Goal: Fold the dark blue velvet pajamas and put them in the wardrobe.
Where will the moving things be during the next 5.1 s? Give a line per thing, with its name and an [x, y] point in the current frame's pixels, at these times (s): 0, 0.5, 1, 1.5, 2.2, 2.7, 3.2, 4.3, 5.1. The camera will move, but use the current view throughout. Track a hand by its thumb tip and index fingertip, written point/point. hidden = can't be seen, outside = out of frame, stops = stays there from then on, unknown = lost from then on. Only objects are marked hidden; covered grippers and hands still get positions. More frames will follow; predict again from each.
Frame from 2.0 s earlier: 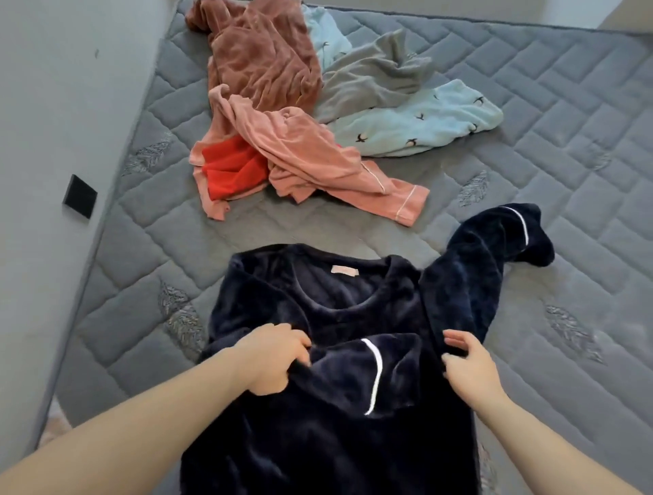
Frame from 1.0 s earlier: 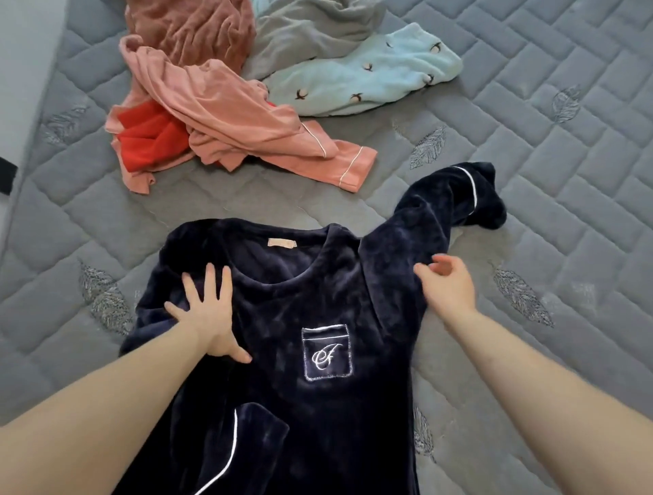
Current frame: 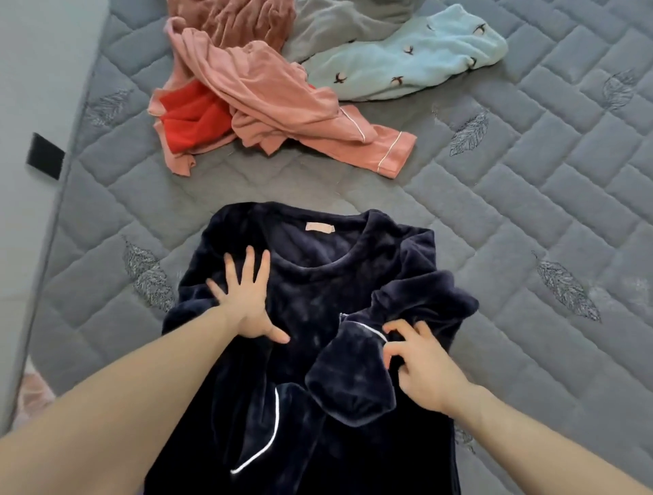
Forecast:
dark blue velvet pajama top: [306, 367] [297, 400] [303, 394] [316, 392] [300, 372] [308, 340] [306, 399] [308, 420] [308, 364]
left hand: [292, 340]/[263, 250] [229, 407]/[244, 337] [200, 420]/[141, 399] [272, 484]/[246, 425] [241, 235]/[222, 225] [219, 195]/[222, 183] [175, 355]/[202, 349] outside [155, 304]/[170, 308]
right hand: [407, 366]/[385, 371] [336, 389]/[333, 350] [390, 442]/[465, 421] [343, 479]/[360, 454] [384, 260]/[414, 256] [443, 224]/[433, 212] [419, 388]/[407, 376] outside [468, 341]/[448, 341]

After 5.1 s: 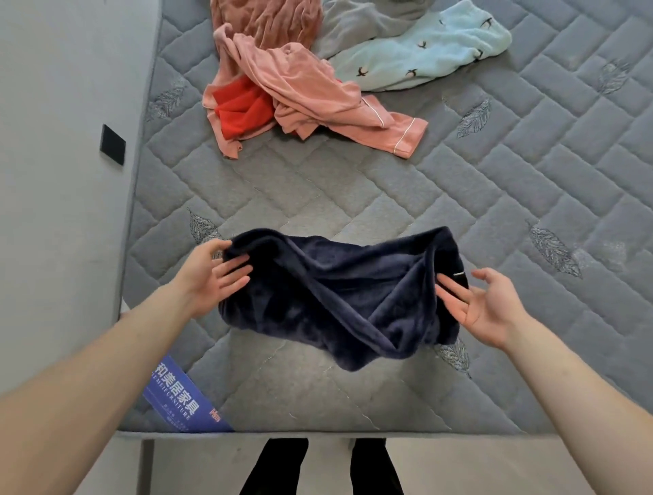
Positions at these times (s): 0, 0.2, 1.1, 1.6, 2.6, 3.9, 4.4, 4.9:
dark blue velvet pajama top: [345, 294] [343, 293] [348, 284] [348, 280] [286, 267] [439, 412] hidden hidden
left hand: [235, 250]/[243, 254] [269, 280]/[244, 237] [288, 236]/[279, 230] [366, 304]/[366, 263] [247, 259]/[263, 256] [378, 351]/[373, 309] unknown
right hand: [463, 277]/[449, 279] [423, 301]/[455, 253] [431, 242]/[456, 255] [423, 280]/[432, 287] [284, 252]/[315, 253] outside/[568, 418] unknown

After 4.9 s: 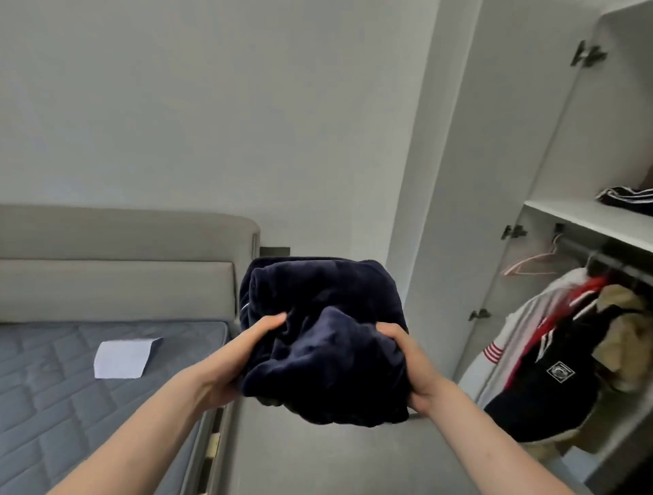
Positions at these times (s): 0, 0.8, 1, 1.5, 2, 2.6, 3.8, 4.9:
dark blue velvet pajama top: [324, 339] [440, 201] [478, 191] [577, 166] [623, 164] [627, 177] [622, 171] [618, 162]
left hand: [291, 314]/[305, 329] [431, 207]/[437, 218] [465, 193]/[467, 206] [561, 159]/[550, 174] [615, 157]/[604, 172] [614, 174]/[604, 184] [601, 191]/[606, 165] [619, 191]/[641, 160]
right hand: [365, 326]/[359, 344] [488, 219]/[469, 224] [524, 203]/[503, 206] [618, 172]/[593, 178] outside/[640, 175] outside [625, 205]/[650, 187] [638, 216]/outside

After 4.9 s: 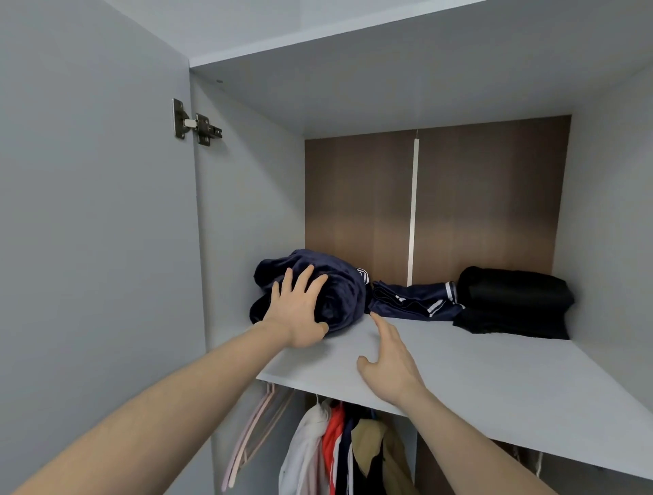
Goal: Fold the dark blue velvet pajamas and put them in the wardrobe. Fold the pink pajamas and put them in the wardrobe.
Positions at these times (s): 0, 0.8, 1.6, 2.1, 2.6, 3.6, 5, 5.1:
dark blue velvet pajama top: [314, 291] [308, 341] hidden hidden hidden hidden hidden hidden
left hand: [324, 323]/[324, 272] outside unknown
right hand: [362, 355]/[373, 310] outside unknown

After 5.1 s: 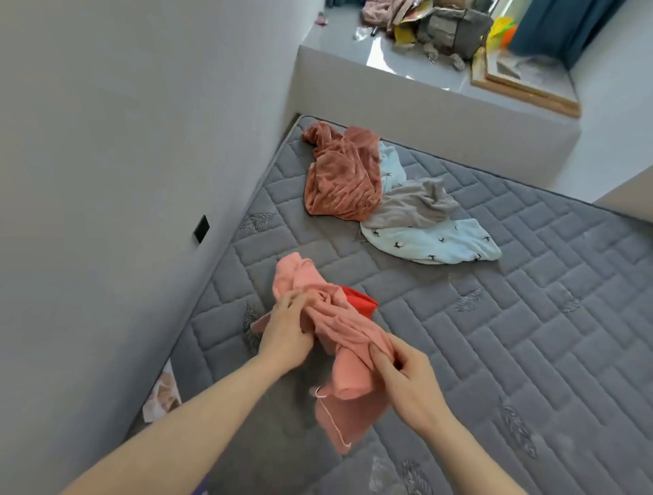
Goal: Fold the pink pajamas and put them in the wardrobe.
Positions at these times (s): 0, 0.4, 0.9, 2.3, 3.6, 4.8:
pink button-up pajama shirt: [337, 327] [362, 409] [340, 474] [430, 455] outside outside
red garment: [358, 301] [361, 457] stops
left hand: [306, 329]/[314, 301] [317, 364]/[335, 349] [419, 446]/[342, 447] [281, 305]/[263, 333] outside [529, 302]/[463, 285]
right hand: [374, 347]/[363, 347] [533, 454]/[506, 454] outside outside outside outside

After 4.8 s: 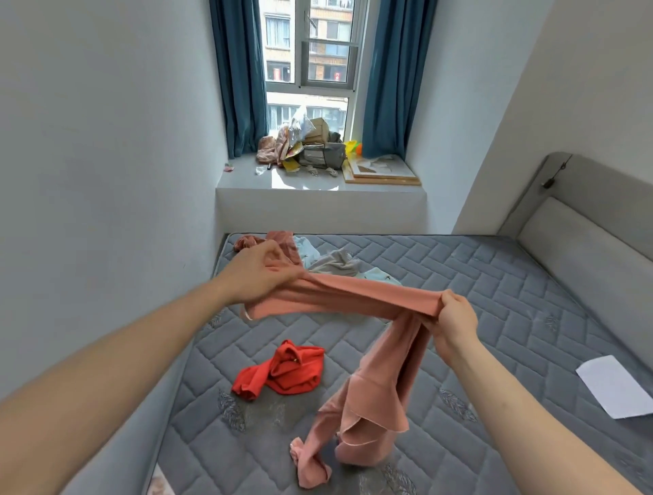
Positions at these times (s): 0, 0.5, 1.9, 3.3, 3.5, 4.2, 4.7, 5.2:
pink button-up pajama shirt: [383, 373] [381, 339] [324, 308] [410, 430] [437, 493] [310, 456] [318, 476] [323, 467]
left hand: [302, 269]/[284, 270] [340, 307]/[334, 263] [247, 182]/[274, 189] [271, 373]/[300, 372] [250, 422]/[237, 437] [177, 396]/[169, 382] [286, 473]/[284, 454] outside
right hand: [443, 291]/[439, 293] [386, 251]/[385, 256] [389, 332]/[407, 349] [520, 375]/[526, 376] [548, 385]/[552, 381] [339, 383]/[338, 370] [382, 477]/[398, 464] [419, 434]/[417, 430]

